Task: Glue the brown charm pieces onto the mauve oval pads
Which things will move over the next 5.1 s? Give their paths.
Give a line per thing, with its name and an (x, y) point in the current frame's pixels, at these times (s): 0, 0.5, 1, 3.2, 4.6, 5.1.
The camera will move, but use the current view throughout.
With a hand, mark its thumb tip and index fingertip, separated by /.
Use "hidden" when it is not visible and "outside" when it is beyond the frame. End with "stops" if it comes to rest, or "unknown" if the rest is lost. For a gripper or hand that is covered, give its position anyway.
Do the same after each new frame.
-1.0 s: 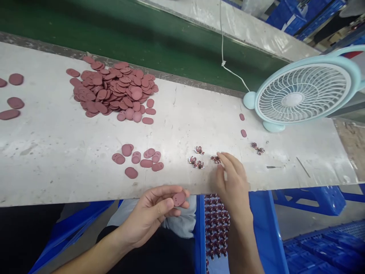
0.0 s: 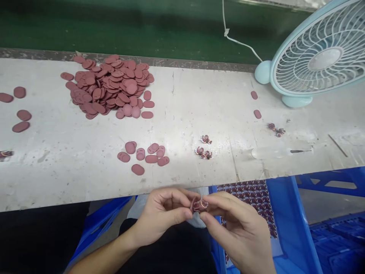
mauve oval pad: (163, 161) (163, 161) (163, 161) (183, 192) (205, 200) (206, 200)
left hand: (194, 214)/(192, 210) (194, 210)/(195, 212) (197, 211)/(199, 213) (184, 191)/(187, 183) (204, 204)/(208, 191) (204, 203)/(209, 191)
right hand: (203, 218)/(203, 201) (203, 213)/(202, 201) (206, 215)/(207, 202) (274, 214)/(256, 207) unknown

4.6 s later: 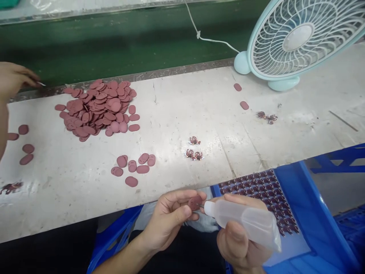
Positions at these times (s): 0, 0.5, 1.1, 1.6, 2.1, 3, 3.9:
translucent glue bottle: hidden hidden (258, 171) (249, 148) stops
mauve oval pad: (194, 202) (194, 203) (190, 201) (174, 194) (173, 194) (180, 197) (183, 196)
brown charm piece: (197, 156) (197, 156) (197, 156) (197, 156) (202, 184) (188, 193) (191, 193)
left hand: (192, 207)/(196, 193) (191, 207)/(196, 194) (187, 204)/(192, 191) (172, 196)/(177, 185) (174, 199)/(177, 185) (179, 203)/(178, 203) (182, 201)/(181, 203)

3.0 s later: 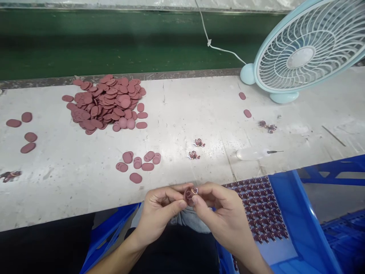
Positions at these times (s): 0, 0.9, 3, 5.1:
mauve oval pad: (149, 156) (149, 156) hidden (198, 202)
brown charm piece: (193, 193) (197, 192) (248, 253) hidden
right hand: (192, 197)/(190, 197) (196, 200)/(194, 196) (246, 257)/(249, 256) unknown

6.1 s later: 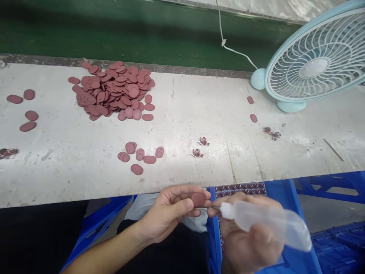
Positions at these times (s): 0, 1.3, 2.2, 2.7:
translucent glue bottle: (265, 222) (245, 156) stops
mauve oval pad: (198, 199) (171, 184) (179, 189) (178, 188)
brown charm piece: (197, 153) (196, 157) (185, 187) (184, 184)
left hand: (195, 201)/(201, 190) (167, 185)/(174, 177) (178, 197)/(174, 188) (177, 193)/(176, 196)
right hand: (263, 221)/(251, 197) (194, 157)/(196, 153) (184, 195)/(182, 190) (182, 193)/(184, 188)

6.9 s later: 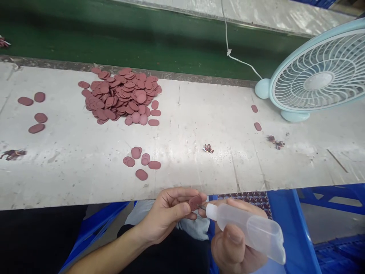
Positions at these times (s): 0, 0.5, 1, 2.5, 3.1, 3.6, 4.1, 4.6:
translucent glue bottle: hidden hidden (260, 231) (244, 164) stops
mauve oval pad: (195, 202) (195, 204) (195, 204) (172, 190) (170, 189) (180, 198) (183, 195) (188, 198)
brown charm piece: (208, 148) (208, 148) (208, 148) (202, 172) (197, 202) (187, 200) (189, 194) (195, 203)
left hand: (193, 205)/(199, 194) (191, 205)/(198, 194) (191, 204)/(198, 193) (170, 190)/(177, 181) (170, 194)/(173, 179) (177, 207)/(175, 193) (180, 199)/(180, 204) (185, 201)/(185, 207)

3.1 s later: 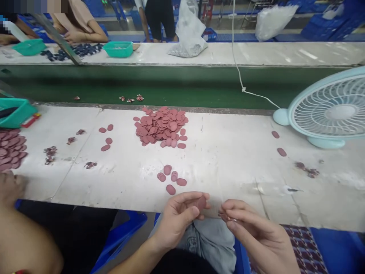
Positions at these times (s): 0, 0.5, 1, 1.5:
mauve oval pad: (200, 203) (209, 213) (211, 211) (216, 215)
brown charm piece: (226, 217) (217, 213) (218, 209) (224, 217)
left hand: (201, 208)/(202, 195) (207, 221)/(205, 208) (209, 214)/(209, 219) (213, 217)/(214, 223)
right hand: (229, 225)/(229, 214) (218, 222)/(215, 210) (218, 216)/(215, 209) (224, 225)/(223, 218)

